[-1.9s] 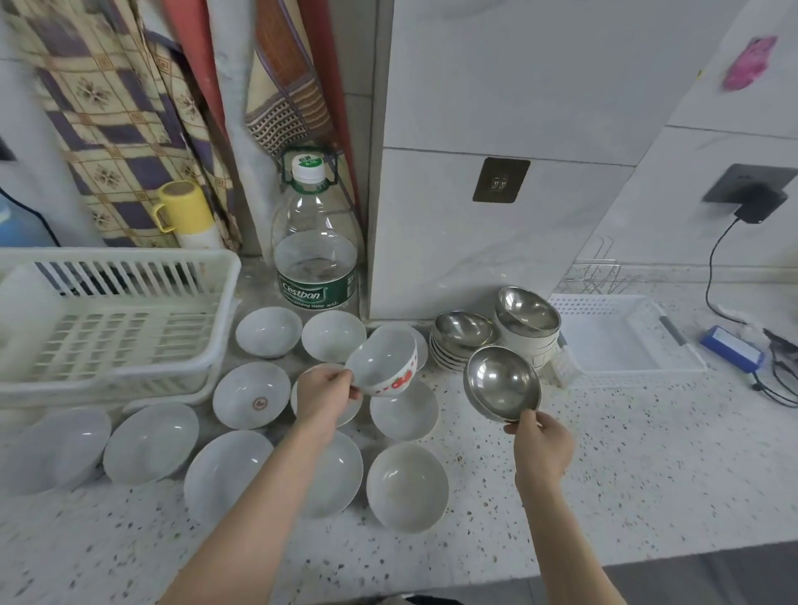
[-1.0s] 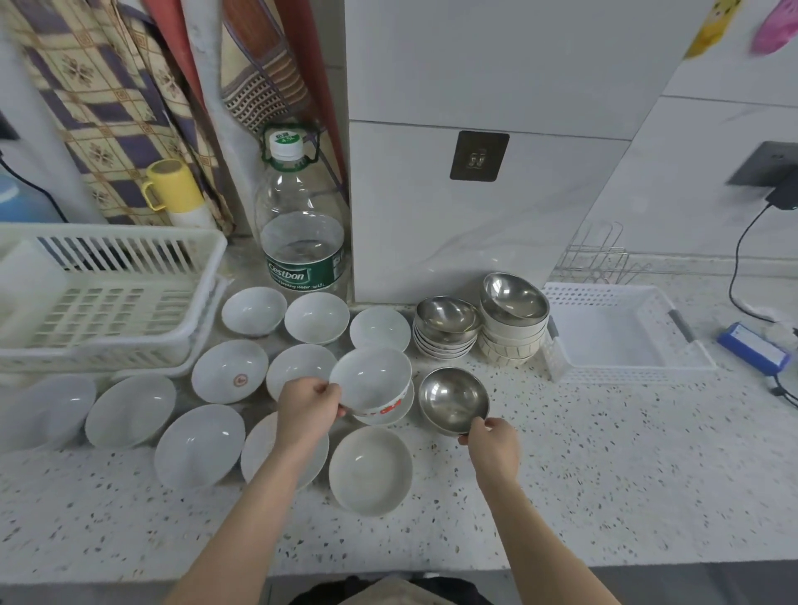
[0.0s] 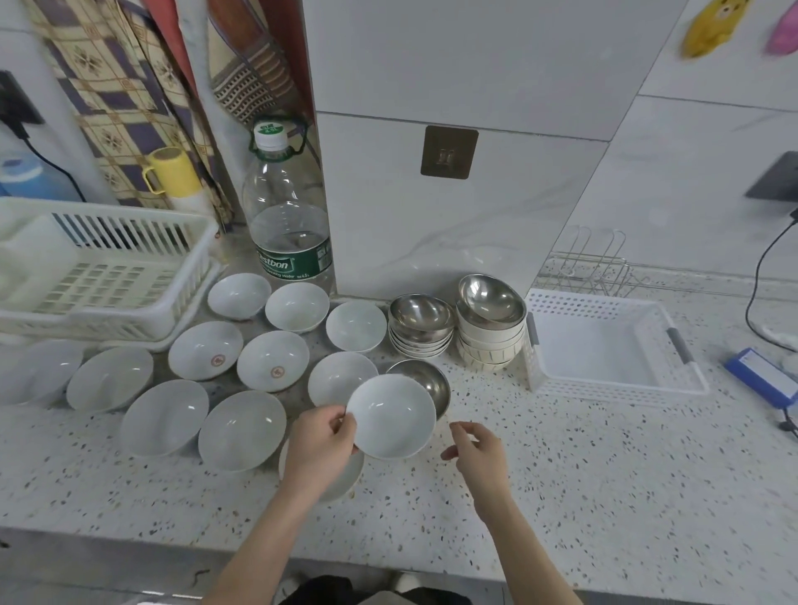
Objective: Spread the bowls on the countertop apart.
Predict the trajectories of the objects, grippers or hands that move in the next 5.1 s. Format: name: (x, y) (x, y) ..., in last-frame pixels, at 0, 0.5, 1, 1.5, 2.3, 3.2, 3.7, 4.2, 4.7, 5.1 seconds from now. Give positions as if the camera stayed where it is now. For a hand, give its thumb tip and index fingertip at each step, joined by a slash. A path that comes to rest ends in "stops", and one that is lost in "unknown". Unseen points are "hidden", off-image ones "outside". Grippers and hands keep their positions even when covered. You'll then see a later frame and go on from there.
white bowl with red flowers: (391, 415) (419, 461) (417, 473) (411, 470) stops
steel bowl: (420, 317) (420, 317) (420, 317) (420, 317) (420, 317) (421, 316) (377, 302) (330, 333) (331, 340) (321, 347)
left hand: (347, 415)/(347, 440) (380, 455)/(383, 478) (393, 469)/(383, 449) (399, 476)/(370, 431) (365, 422)/(366, 410) (398, 317)/(396, 308) (352, 323)/(362, 317) (307, 354)/(312, 349) (311, 356)/(308, 352) (303, 365)/(297, 354)
right hand: (456, 424)/(449, 422) (449, 483)/(443, 467) (447, 490)/(442, 476) (440, 491)/(433, 474) (464, 443)/(459, 449) (474, 369)/(466, 373) (456, 352)/(452, 364) (431, 343)/(437, 351) (437, 342)/(439, 340) (435, 339)/(440, 324)

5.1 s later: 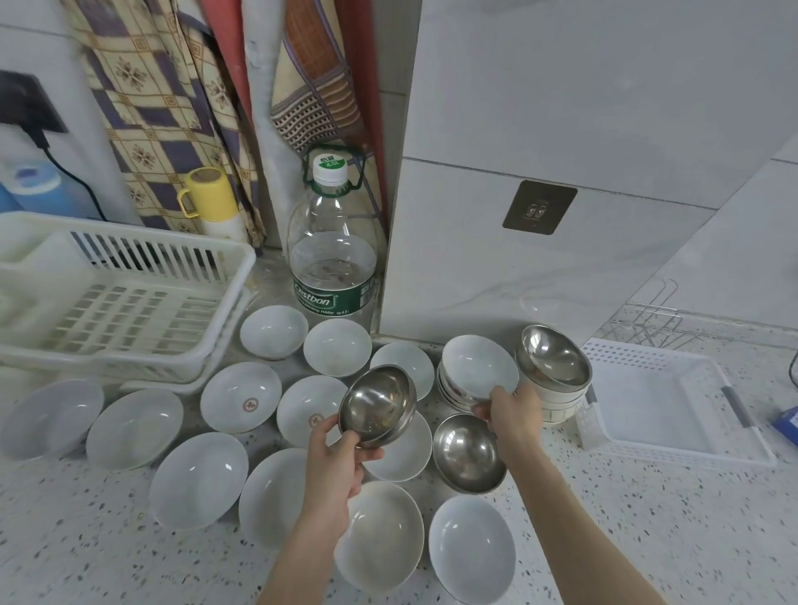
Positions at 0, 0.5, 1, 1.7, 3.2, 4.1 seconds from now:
steel bowl: (378, 405) (436, 437) (568, 497) (566, 481) (551, 462) (551, 462)
white bowl: (479, 368) (537, 441) (656, 503) (644, 508) (551, 561) (548, 553)
left hand: (357, 425)/(348, 409) (414, 460)/(399, 437) (547, 516)/(516, 487) (550, 501)/(550, 502) (501, 533)/(506, 547) (489, 511)/(491, 519)
right hand: (497, 399)/(498, 378) (568, 486)/(557, 454) (694, 554)/(681, 517) (691, 556)/(670, 516) (605, 599)/(578, 542) (594, 584)/(579, 537)

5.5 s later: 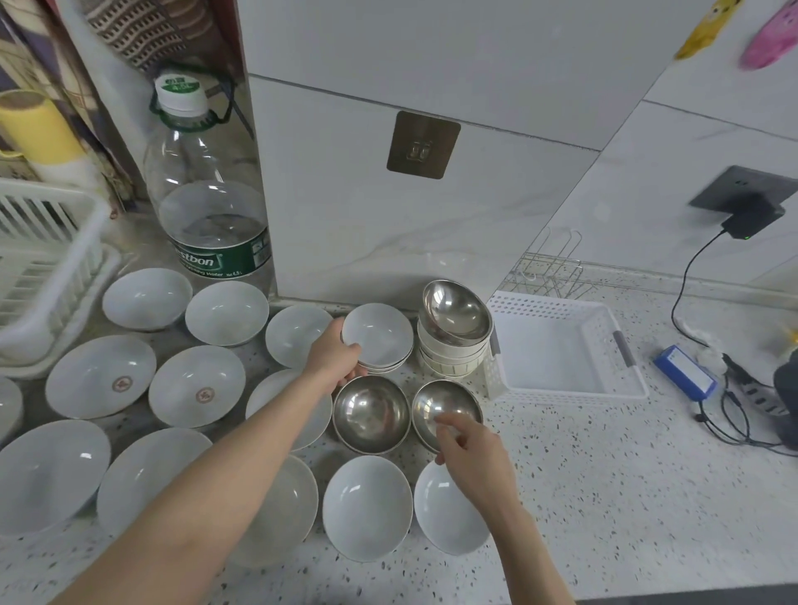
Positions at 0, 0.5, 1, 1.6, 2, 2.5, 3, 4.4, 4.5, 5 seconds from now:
white bowl: (377, 334) (379, 334) (346, 321) (255, 362) (250, 364) (277, 369) (384, 385) (442, 429) (447, 431) (518, 482)
white bowl: hidden hidden (387, 345) (377, 337) (380, 338) (394, 371) (528, 421) (509, 426) stops
left hand: (348, 349)/(357, 324) (350, 339)/(363, 307) (314, 346)/(322, 303) (238, 396)/(239, 361) (232, 398)/(232, 363) (265, 407)/(258, 365) (384, 428)/(372, 390) (438, 471)/(437, 427) (442, 474)/(440, 425) (506, 507)/(503, 450)
right hand: (441, 423)/(428, 409) (434, 421)/(432, 403) (415, 388)/(404, 395) (392, 365)/(389, 369) (398, 364)/(398, 362) (423, 399)/(411, 377) (555, 451)/(544, 420) (538, 442)/(533, 423) (538, 436)/(534, 425) (569, 476)/(554, 490)

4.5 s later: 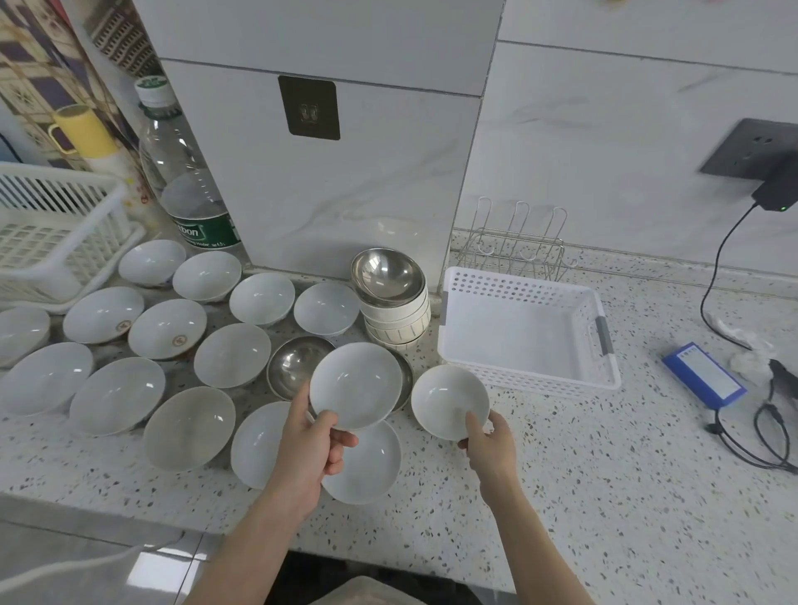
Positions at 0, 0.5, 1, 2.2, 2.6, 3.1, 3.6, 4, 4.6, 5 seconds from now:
white bowl: (355, 385) (429, 450) (444, 479) (441, 487) stops
steel bowl: (388, 277) (388, 277) (388, 277) (388, 277) (388, 277) (387, 278) (353, 266) (282, 292) (274, 311) (326, 331)
cream bowl: (393, 307) (393, 307) (393, 307) (393, 307) (393, 307) (393, 307) (393, 307) (395, 288) (397, 275) (441, 302)
left hand: (332, 418)/(333, 371) (395, 463)/(404, 408) (453, 521)/(424, 433) (448, 538)/(424, 446) (374, 374)/(370, 366) (365, 275)/(360, 277) (325, 272)/(330, 274) (259, 297)/(264, 297) (247, 317)/(254, 313) (305, 338)/(308, 336)
right hand: (470, 411)/(478, 404) (471, 444)/(454, 457) (475, 500)/(465, 485) (470, 475)/(470, 474) (481, 393)/(477, 396) (431, 354)/(430, 354) (419, 318)/(430, 320) (398, 307)/(415, 296) (401, 305)/(422, 272) (450, 338)/(469, 295)

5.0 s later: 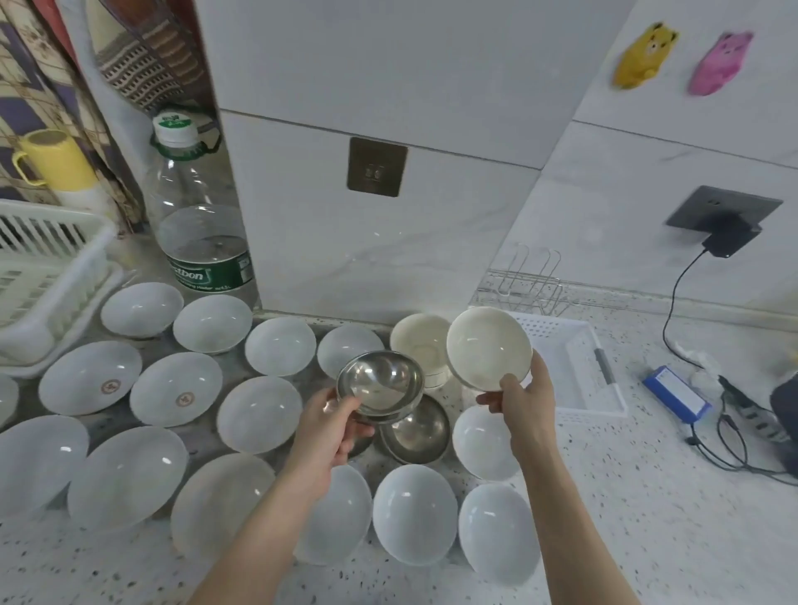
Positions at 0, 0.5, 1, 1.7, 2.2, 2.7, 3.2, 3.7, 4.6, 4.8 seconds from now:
steel bowl: (380, 385) (539, 433) (578, 459) (559, 448) stops
cream bowl: (489, 349) (636, 416) (668, 465) (648, 488) (643, 482) (626, 528) (586, 538) stops
left hand: (361, 394)/(361, 392) (525, 441)/(511, 422) (574, 464)/(551, 445) (553, 461)/(526, 424) (572, 481)/(540, 430) (530, 453)/(528, 452) (510, 476)/(508, 476) (462, 485)/(454, 490) (410, 388)/(397, 386) (404, 354)/(377, 348)
right hand: (506, 386)/(516, 343) (654, 456)/(658, 406) (686, 507)/(679, 462) (670, 527)/(657, 487) (661, 522)/(650, 483) (651, 556)/(632, 504) (617, 567)/(588, 509) (611, 563)/(591, 509) (538, 428)/(539, 425) (506, 409)/(510, 402)

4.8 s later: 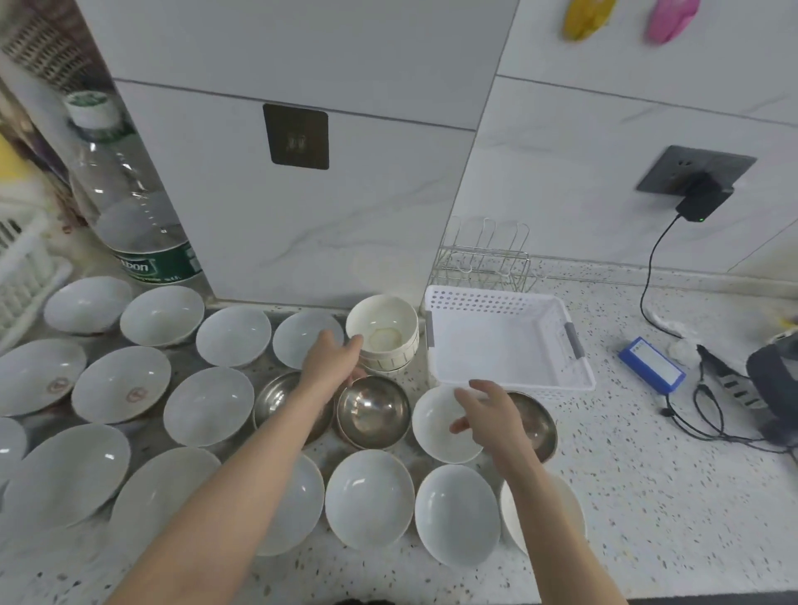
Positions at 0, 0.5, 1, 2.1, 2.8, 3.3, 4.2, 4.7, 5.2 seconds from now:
cream bowl: (382, 327) (383, 326) (329, 310) (328, 366) (499, 407) (500, 412) (512, 429) (565, 443) (646, 494)
pale yellow patterned bowl: (387, 357) (387, 357) (387, 357) (471, 337) (637, 425) (628, 444) (608, 433) (635, 437) (635, 437)
left hand: (357, 337)/(333, 331) (354, 331)/(363, 310) (311, 340)/(308, 312) (314, 402)/(315, 374) (488, 441)/(475, 409) (491, 448)/(471, 415) (498, 463)/(484, 427) (538, 472)/(530, 424) (624, 499)/(611, 453)
right hand: (459, 387)/(468, 380) (437, 378)/(449, 374) (408, 351)/(421, 350) (496, 367)/(482, 361) (649, 459)/(638, 444) (645, 471)/(641, 450) (615, 459)/(608, 440) (650, 454)/(637, 444) (682, 509)/(668, 497)

